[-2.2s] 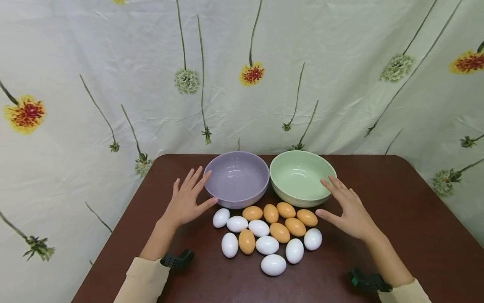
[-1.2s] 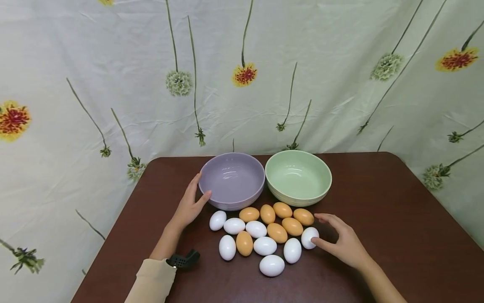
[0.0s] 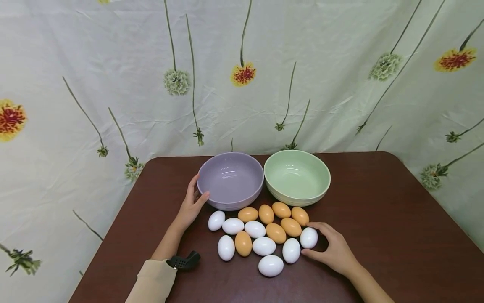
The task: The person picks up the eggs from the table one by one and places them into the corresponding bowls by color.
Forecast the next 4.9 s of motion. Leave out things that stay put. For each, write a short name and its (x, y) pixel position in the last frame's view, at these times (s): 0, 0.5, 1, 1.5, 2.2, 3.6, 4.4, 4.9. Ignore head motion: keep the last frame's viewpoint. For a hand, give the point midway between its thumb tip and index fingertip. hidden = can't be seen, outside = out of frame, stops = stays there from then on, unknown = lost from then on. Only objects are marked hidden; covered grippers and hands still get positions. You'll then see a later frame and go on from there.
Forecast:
white egg: (309, 238) (309, 238) (310, 237) (304, 228) (289, 216) (251, 188) (237, 179) (229, 169)
right hand: (294, 238) (294, 237) (295, 236) (290, 227) (275, 216) (239, 189) (224, 180) (216, 170)

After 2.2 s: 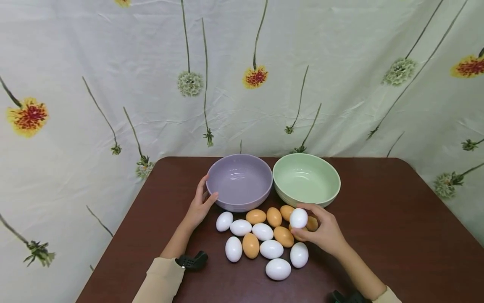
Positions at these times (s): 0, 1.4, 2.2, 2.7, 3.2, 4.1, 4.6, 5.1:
white egg: (299, 219) (259, 189) (245, 180) (237, 169) (231, 169) (229, 177) stops
right hand: (285, 219) (248, 190) (234, 181) (225, 171) (220, 170) (221, 179) stops

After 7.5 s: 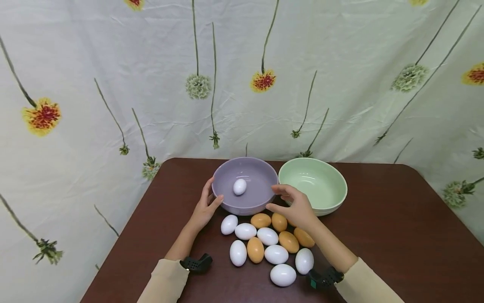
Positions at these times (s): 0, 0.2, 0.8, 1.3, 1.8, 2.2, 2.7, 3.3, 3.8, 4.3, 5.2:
white egg: (304, 261) (304, 261) (304, 261) (304, 261) (304, 261) (304, 260) (304, 261) (305, 262) (304, 255) (296, 240) (276, 220)
right hand: (260, 197) (269, 205) (288, 224) (297, 245) (298, 254) (295, 259) (291, 259) (292, 259) (293, 252) (287, 239) (267, 219)

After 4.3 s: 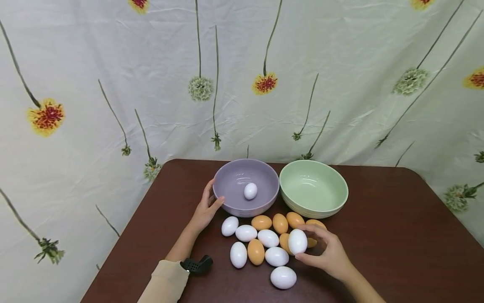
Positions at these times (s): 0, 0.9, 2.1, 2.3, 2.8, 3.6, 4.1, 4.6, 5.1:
white egg: (297, 242) (278, 222) (254, 198) (252, 195) (243, 190) (230, 183) (229, 186) (229, 191) (229, 195)
right hand: (287, 241) (268, 220) (244, 198) (242, 195) (233, 190) (219, 182) (218, 185) (217, 191) (217, 195)

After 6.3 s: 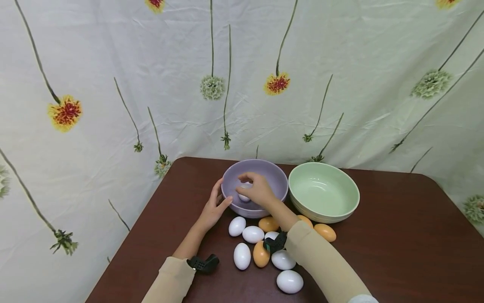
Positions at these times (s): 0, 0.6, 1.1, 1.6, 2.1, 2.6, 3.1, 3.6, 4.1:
right hand: (227, 183) (236, 182) (246, 187) (252, 197) (262, 212) (271, 227) (277, 243) (282, 266) (280, 280)

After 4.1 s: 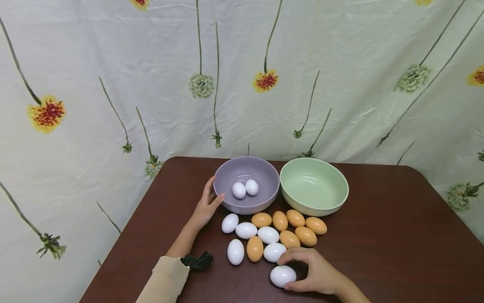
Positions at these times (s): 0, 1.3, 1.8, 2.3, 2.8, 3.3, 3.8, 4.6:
white egg: (283, 276) (283, 275) (283, 255) (275, 241) (267, 222) (257, 206) (250, 195) (242, 194)
right hand: (273, 274) (273, 273) (273, 254) (264, 240) (256, 222) (247, 207) (240, 195) (231, 194)

